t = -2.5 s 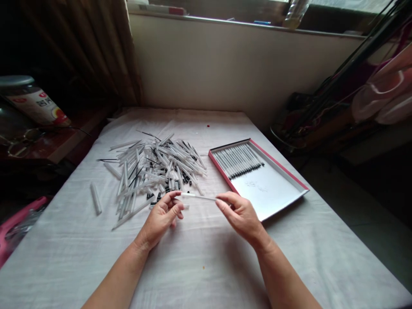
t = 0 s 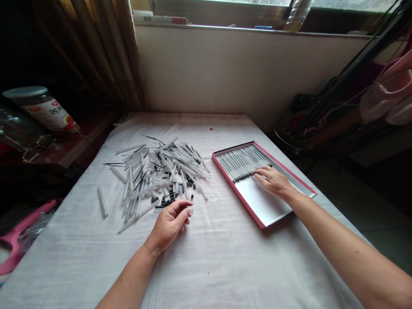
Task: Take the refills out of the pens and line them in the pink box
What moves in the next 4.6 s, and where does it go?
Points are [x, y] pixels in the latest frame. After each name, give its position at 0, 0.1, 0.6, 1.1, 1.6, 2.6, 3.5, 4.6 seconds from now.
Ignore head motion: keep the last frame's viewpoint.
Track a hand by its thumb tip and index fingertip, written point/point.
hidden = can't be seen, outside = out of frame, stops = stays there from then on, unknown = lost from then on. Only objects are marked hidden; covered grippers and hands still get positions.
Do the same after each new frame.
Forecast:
left hand: [193, 209]/[192, 206] [193, 209]/[192, 206] [193, 209]/[193, 206] [193, 210]/[193, 206] [193, 211]/[192, 206] [184, 206]/[185, 212] [167, 202]/[169, 196] [160, 197]/[163, 191]
right hand: [257, 174]/[251, 174] [258, 173]/[253, 173] [257, 174]/[254, 174] [261, 171]/[260, 173] [257, 172]/[255, 170] [244, 170]/[241, 169] [198, 192]/[199, 192] [191, 184]/[192, 181]

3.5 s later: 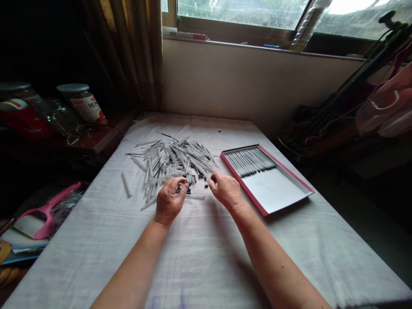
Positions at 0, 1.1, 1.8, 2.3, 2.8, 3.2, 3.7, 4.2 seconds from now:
translucent white pen barrel: hidden [175, 184] [178, 185] [178, 185] [186, 188] [199, 191] [202, 196] [203, 194]
thin black ink refill: hidden hidden [213, 174] [215, 175] [211, 181] [203, 189] hidden hidden
left hand: [186, 184]/[187, 181] [178, 182]/[180, 177] [182, 184]/[184, 179] [182, 184]/[184, 179] [192, 190]/[194, 185] [198, 194]/[201, 188] [201, 198]/[205, 193] [201, 198]/[204, 193]
right hand: [210, 181]/[210, 182] [203, 175]/[203, 174] [234, 171]/[232, 170] [234, 172]/[232, 171] [227, 176]/[225, 174] [212, 184]/[211, 185] [214, 189]/[215, 195] [216, 190]/[213, 189]

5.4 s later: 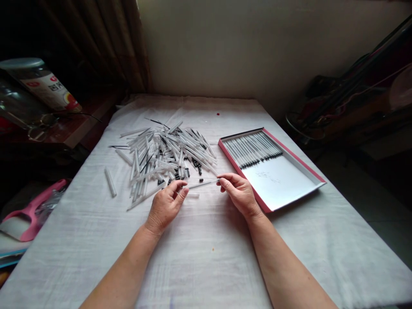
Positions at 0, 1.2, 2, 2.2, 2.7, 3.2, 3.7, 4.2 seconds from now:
small black pen tip: hidden hidden [180, 168] [180, 178] [178, 180] [181, 184] [183, 189] [185, 187]
left hand: [187, 189]/[187, 187] [170, 176]/[174, 174] [177, 175]/[180, 169] [182, 178]/[178, 174] [180, 181]/[176, 175] [187, 186]/[182, 182] [188, 188]/[183, 187] [187, 185]/[183, 182]
right hand: [220, 179]/[217, 178] [220, 179]/[217, 178] [221, 179]/[217, 178] [221, 180]/[216, 179] [217, 182]/[214, 181] [214, 186]/[209, 184] [209, 190]/[204, 189] [210, 188]/[206, 189]

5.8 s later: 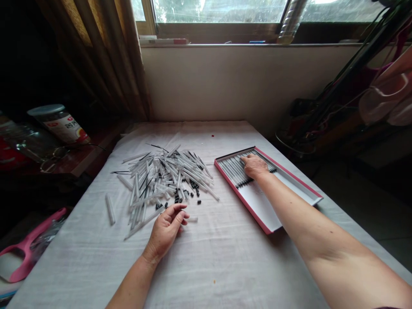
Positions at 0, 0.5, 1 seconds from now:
right hand: [246, 163]/[240, 161] [253, 163]/[248, 161] [260, 175]/[256, 173]

